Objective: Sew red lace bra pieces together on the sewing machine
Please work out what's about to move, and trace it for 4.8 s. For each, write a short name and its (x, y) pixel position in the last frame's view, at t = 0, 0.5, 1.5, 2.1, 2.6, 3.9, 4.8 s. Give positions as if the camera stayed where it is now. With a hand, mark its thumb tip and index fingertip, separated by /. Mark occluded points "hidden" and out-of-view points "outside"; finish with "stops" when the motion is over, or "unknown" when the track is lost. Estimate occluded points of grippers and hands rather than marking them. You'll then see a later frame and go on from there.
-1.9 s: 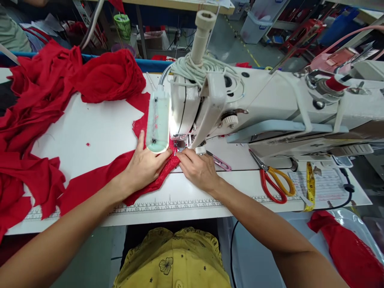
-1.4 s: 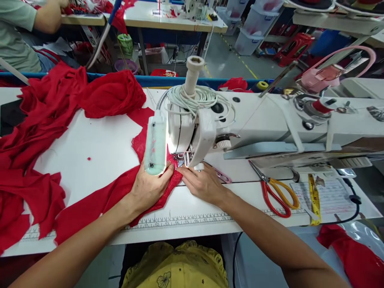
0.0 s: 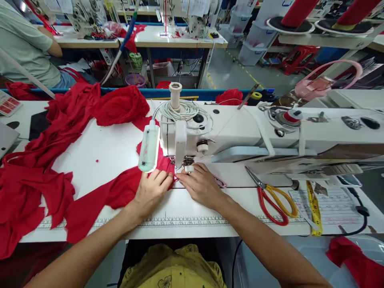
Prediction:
red lace bra: (137, 174) (136, 170) (140, 174) (143, 177) (138, 174) (138, 164) (136, 165)
left hand: (166, 177)/(171, 176) (168, 181)/(172, 180) (164, 179)/(163, 171) (172, 192)/(175, 184) (160, 191)/(164, 185) (157, 189)/(164, 189) (162, 189)/(166, 183)
right hand: (181, 179)/(176, 177) (179, 182)/(174, 181) (173, 181)/(173, 173) (177, 180)/(173, 176) (177, 182)/(172, 179) (178, 184)/(173, 182) (178, 180)/(172, 177)

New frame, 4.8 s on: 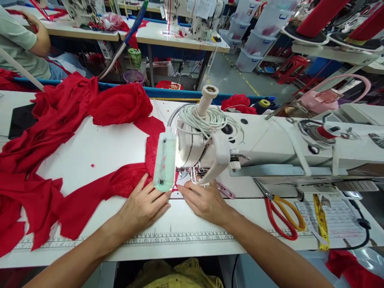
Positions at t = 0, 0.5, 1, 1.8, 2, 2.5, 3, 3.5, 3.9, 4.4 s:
left hand: (167, 201)/(172, 194) (169, 203)/(174, 194) (170, 204)/(175, 192) (165, 184)/(169, 176) (167, 184)/(174, 185) (170, 189)/(175, 188) (172, 188)/(175, 190) (168, 189)/(178, 189) stops
right hand: (185, 191)/(178, 187) (183, 194)/(179, 192) stops

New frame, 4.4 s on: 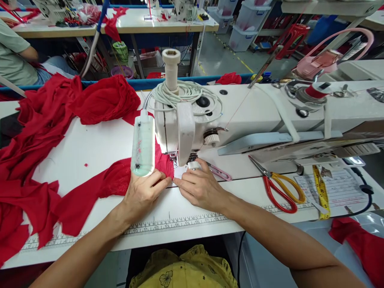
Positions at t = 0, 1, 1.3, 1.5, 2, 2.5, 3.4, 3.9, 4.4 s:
red lace bra: (129, 167) (128, 175) (127, 174) (128, 173) (128, 174) (126, 171) (126, 175) (127, 180) (126, 180)
left hand: (160, 180)/(171, 180) (165, 179)/(172, 178) (164, 180)/(173, 178) (163, 182)/(173, 179) (164, 183)/(174, 181) (164, 182)/(172, 180) (167, 181)/(174, 179) (167, 179)/(173, 177) (168, 177)/(173, 177)

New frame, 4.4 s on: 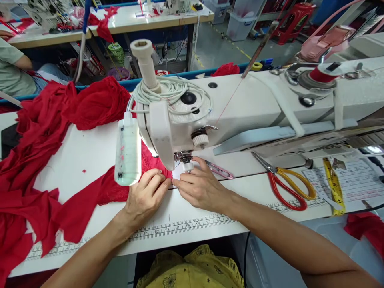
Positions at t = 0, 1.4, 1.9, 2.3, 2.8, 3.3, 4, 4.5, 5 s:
red lace bra: (121, 186) (126, 169) (125, 164) (126, 163) (127, 160) (127, 161) (125, 159) stops
left hand: (165, 180)/(170, 179) (158, 187)/(167, 182) (157, 181)/(164, 174) (160, 177)/(167, 167) (158, 178)/(167, 169) unknown
right hand: (180, 183)/(175, 184) (179, 182)/(170, 178) (179, 177)/(170, 169) (178, 176)/(171, 167) (180, 175)/(175, 172) (182, 176)/(172, 170) (181, 172)/(186, 179) (181, 176)/(190, 183) (190, 162)/(186, 165)

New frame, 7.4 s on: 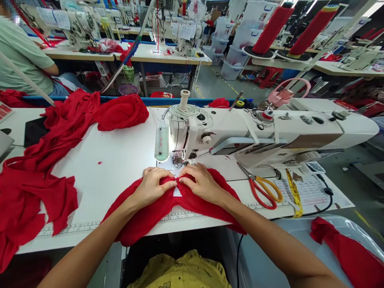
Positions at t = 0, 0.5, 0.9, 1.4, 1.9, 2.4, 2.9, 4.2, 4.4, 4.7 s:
left hand: (176, 179)/(173, 182) (172, 178)/(172, 184) (169, 176)/(169, 172) (171, 193)/(172, 185) (169, 196)/(177, 186) (169, 196)/(177, 187) (170, 198)/(176, 188) (168, 199)/(165, 174) stops
right hand: (181, 177)/(180, 181) (180, 178)/(179, 182) (180, 175)/(178, 178) (176, 187)/(177, 182) (178, 187)/(177, 177) (179, 172)/(180, 179) (183, 173)/(178, 175) (179, 200)/(178, 170) stops

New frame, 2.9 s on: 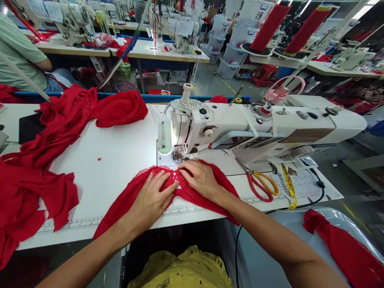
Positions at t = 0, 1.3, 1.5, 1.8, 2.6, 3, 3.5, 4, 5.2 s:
left hand: (171, 192)/(178, 183) (169, 194)/(165, 169) (169, 194)/(165, 169) (169, 194)/(166, 168) (169, 194)/(167, 166) (169, 194)/(166, 168) (169, 194)/(166, 168) (169, 194)/(167, 167) (165, 198)/(172, 193)
right hand: (184, 168)/(179, 170) (180, 195)/(179, 165) stops

